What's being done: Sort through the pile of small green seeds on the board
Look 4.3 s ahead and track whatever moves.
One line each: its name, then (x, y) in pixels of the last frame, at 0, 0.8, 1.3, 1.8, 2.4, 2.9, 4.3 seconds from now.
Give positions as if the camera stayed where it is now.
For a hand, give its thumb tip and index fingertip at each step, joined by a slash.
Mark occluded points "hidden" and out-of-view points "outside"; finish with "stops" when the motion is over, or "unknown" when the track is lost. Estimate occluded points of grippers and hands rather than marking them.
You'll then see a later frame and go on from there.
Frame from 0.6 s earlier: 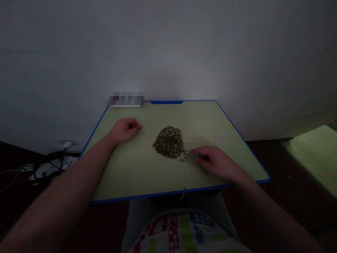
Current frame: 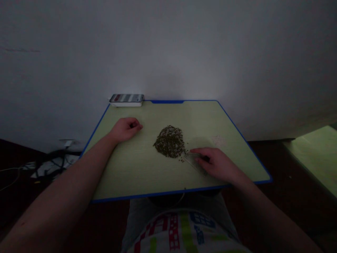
clear plastic protractor: (193, 157) (185, 160) (182, 175) (182, 168) (165, 181) (169, 188) (173, 178)
right hand: (197, 158)/(189, 152) (191, 161)/(180, 156) (189, 175)/(178, 169) (186, 170)/(177, 159) (171, 179)/(162, 173) (176, 188)/(166, 183) (182, 177)/(173, 170)

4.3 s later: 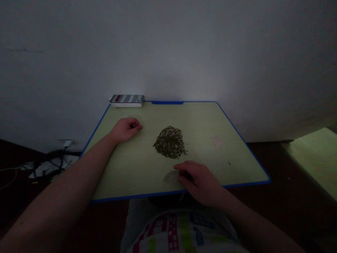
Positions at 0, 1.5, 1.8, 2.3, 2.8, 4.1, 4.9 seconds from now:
clear plastic protractor: (173, 179) (196, 156) (199, 153) (199, 151) (208, 142) (196, 149) (201, 143)
right hand: (182, 177)/(173, 170) (201, 156)/(199, 151) (202, 154)/(201, 150) (203, 154)/(201, 147) (210, 144)/(209, 140) (204, 148)/(195, 146) (208, 145)/(202, 140)

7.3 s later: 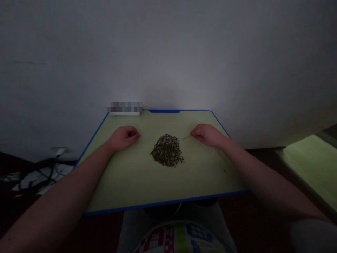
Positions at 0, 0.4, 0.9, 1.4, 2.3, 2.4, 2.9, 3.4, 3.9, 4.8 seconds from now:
clear plastic protractor: (189, 137) (184, 139) (184, 139) (190, 144) (197, 146) (198, 145) (192, 146) (195, 145) (194, 148) (188, 145)
right hand: (195, 135)/(190, 137) (191, 137)/(187, 140) (190, 138)/(186, 141) (197, 142)/(193, 147) (201, 143)/(199, 147) (201, 142)/(199, 147) (196, 142)/(193, 147) (199, 142)/(196, 146) (199, 145)/(196, 149) (192, 141)/(189, 145)

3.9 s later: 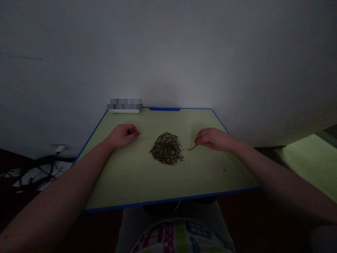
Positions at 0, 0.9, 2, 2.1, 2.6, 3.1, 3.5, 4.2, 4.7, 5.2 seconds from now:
clear plastic protractor: (194, 147) (188, 143) (193, 148) (194, 147) (198, 146) (189, 144) (193, 146) (211, 147) (185, 145) (191, 155)
right hand: (199, 144)/(195, 148) (192, 140)/(188, 144) (198, 145)/(194, 150) (198, 144)/(194, 147) (203, 142)/(198, 147) (193, 139)/(189, 143) (197, 142)/(194, 148) (216, 144)/(211, 148) (192, 142)/(185, 144) (197, 153)/(191, 155)

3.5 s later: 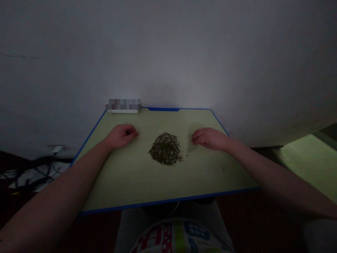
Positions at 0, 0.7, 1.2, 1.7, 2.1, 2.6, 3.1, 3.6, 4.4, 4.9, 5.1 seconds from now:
clear plastic protractor: (193, 146) (210, 148) (184, 146) (191, 156) (188, 152) (193, 159) (190, 162) (186, 169) (177, 182) (162, 173) (160, 183)
right hand: (197, 142)/(193, 149) (215, 145)/(210, 149) (191, 142)/(184, 144) (196, 154)/(190, 156) (196, 150)/(189, 151) (199, 158)/(193, 159) (195, 162)/(190, 163) (193, 169)/(188, 168) (182, 181)/(180, 170) (169, 170)/(160, 165) (167, 179)/(155, 176)

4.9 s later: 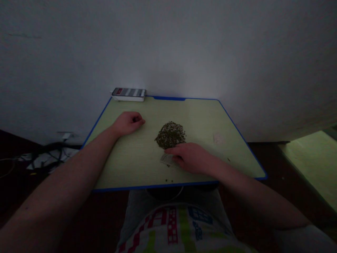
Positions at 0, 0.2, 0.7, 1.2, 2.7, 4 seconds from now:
clear plastic protractor: (167, 160) (166, 168) (168, 178) (177, 174) (197, 148) (198, 159)
right hand: (174, 157)/(165, 152) (172, 165)/(161, 162) (176, 176)/(163, 172) (185, 175)/(174, 165) (202, 150)/(198, 143) (198, 173)/(198, 157)

